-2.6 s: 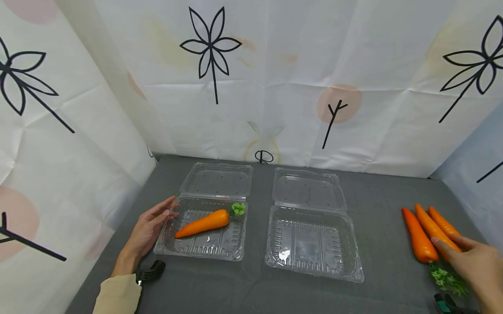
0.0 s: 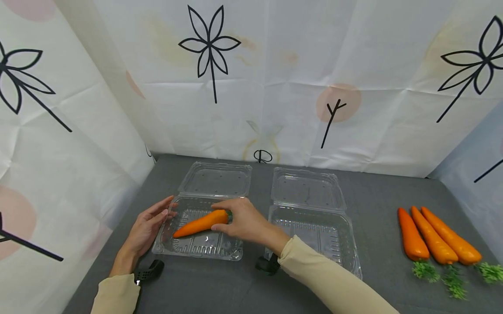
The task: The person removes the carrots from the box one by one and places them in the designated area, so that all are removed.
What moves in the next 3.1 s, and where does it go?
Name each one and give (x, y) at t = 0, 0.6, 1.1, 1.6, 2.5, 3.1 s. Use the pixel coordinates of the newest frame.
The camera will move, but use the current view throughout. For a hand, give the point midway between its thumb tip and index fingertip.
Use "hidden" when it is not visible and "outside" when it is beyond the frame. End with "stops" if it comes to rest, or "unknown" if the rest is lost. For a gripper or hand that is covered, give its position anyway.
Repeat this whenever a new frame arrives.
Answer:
orange carrot with green top: (206, 222) (205, 222) (205, 222) (204, 229) (253, 189) (372, 198)
right hand: (209, 219) (203, 225) (205, 224) (205, 229) (260, 196) (375, 203)

